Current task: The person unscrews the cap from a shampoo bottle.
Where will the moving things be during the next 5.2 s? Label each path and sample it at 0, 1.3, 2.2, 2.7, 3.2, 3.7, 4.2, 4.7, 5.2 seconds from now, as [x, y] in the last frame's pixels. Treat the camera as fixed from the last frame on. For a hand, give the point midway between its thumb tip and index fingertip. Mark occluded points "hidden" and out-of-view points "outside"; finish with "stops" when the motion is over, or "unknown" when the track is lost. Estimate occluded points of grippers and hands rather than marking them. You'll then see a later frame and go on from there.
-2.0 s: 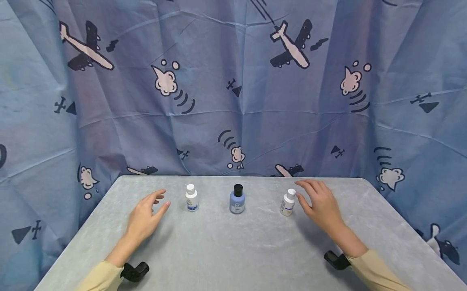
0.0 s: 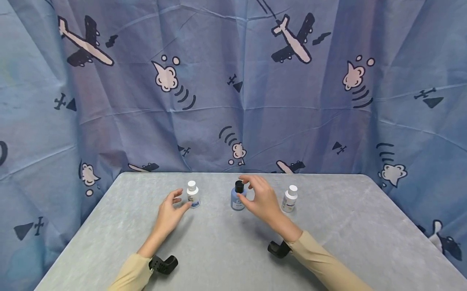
left hand: [194, 195] [202, 192] [204, 193] [201, 190] [202, 192] [205, 193] stops
right hand: [246, 185] [223, 182] [216, 184] [209, 183] [204, 183] stops

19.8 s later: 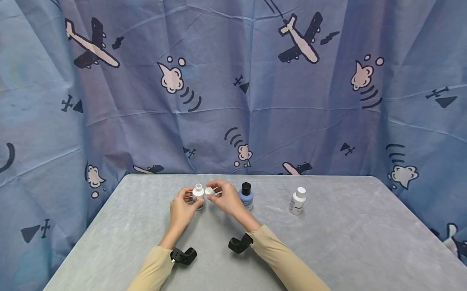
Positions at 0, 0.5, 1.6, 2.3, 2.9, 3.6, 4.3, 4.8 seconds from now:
white bottle cap: [209, 192] [209, 194] [208, 200] stops
left hand: [207, 193] [204, 193] [204, 190] [204, 190] [204, 191] [202, 197] [221, 208] [235, 206]
right hand: [216, 190] [216, 194] [215, 200] [216, 201] [216, 201] [217, 202] [236, 206] [256, 200]

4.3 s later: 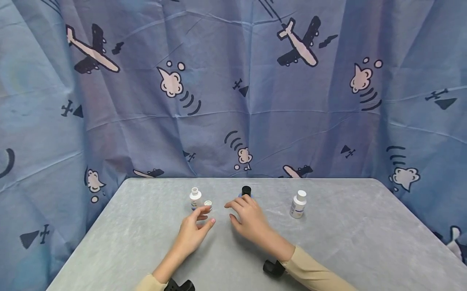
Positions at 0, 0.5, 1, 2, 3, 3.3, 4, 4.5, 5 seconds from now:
left hand: [221, 212] [235, 209] [243, 202] [252, 199] [257, 202] stops
right hand: [236, 210] [256, 203] [267, 195] [263, 188] [260, 190] [258, 191] [254, 191] stops

